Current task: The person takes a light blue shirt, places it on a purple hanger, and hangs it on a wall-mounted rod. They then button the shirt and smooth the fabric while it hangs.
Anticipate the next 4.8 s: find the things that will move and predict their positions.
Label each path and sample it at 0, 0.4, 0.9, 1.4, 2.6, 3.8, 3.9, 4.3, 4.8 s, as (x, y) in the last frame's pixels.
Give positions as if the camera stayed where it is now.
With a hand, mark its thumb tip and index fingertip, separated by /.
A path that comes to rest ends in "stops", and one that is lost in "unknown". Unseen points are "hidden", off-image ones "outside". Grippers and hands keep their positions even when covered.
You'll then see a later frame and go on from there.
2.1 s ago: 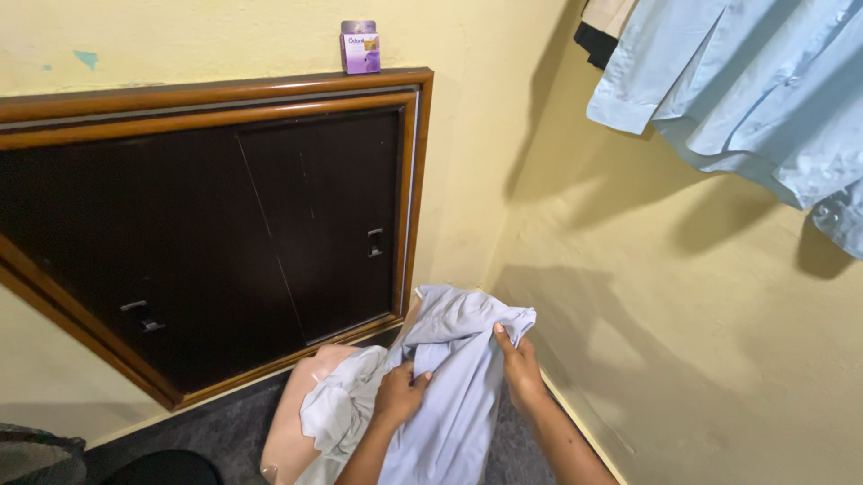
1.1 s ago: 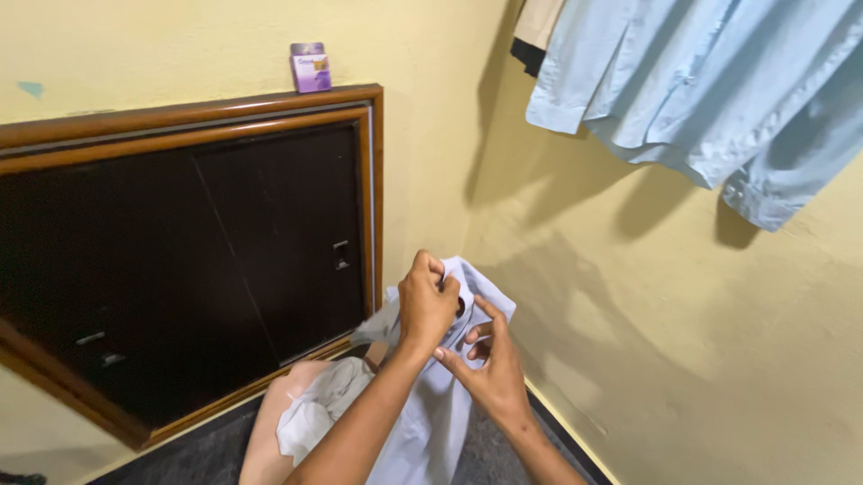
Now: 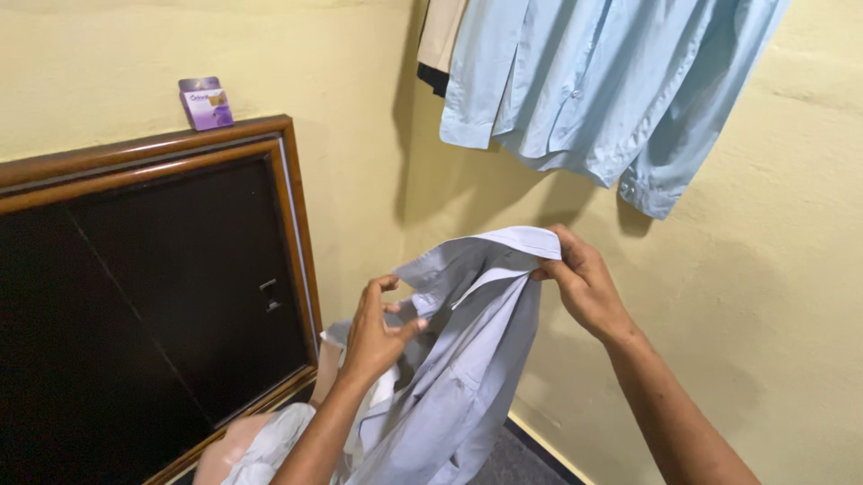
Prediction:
pale lavender-blue shirt: (458, 350) (532, 328) (647, 323) (613, 305) (560, 275) (570, 300) (555, 300) (448, 332) (322, 413)
left hand: (421, 320)/(393, 277) (501, 291)/(494, 292) (617, 264)/(615, 271) (545, 264)/(532, 266) (534, 322)/(503, 290) (540, 326)/(532, 322) (525, 327)/(515, 326) (428, 365)/(417, 366) (270, 447)/(267, 461)
right hand: (542, 256)/(525, 246) (630, 242)/(614, 233) (740, 248)/(724, 238) (674, 213)/(670, 198) (605, 189)/(610, 172) (618, 210)/(613, 193) (601, 207)/(592, 185) (454, 216)/(443, 204) (301, 292)/(289, 284)

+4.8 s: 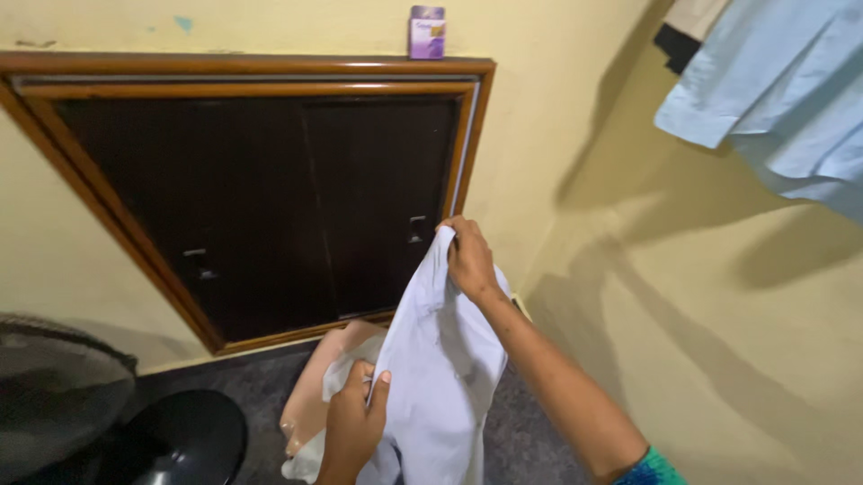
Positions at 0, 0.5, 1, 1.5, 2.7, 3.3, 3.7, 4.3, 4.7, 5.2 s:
pale lavender-blue shirt: (438, 364) (418, 375) (461, 378) (481, 367) (455, 342) (458, 342) (463, 347) (471, 356) (469, 367) (463, 384)
left hand: (386, 373)/(380, 383) (357, 383)/(348, 390) (399, 390)/(386, 385) (452, 372)/(451, 356) (426, 266)/(436, 262) (433, 267)/(438, 259) (428, 289)/(427, 282) (423, 325)/(418, 326) (422, 339)/(419, 336) (429, 361)/(422, 363)
right hand: (453, 238)/(445, 227) (410, 284)/(402, 269) (519, 320)/(514, 307) (520, 330)/(522, 314) (487, 311)/(490, 301) (530, 331)/(535, 322) (553, 330)/(560, 327) (557, 365)/(564, 366) (555, 385)/(562, 386) (538, 408)/(546, 406)

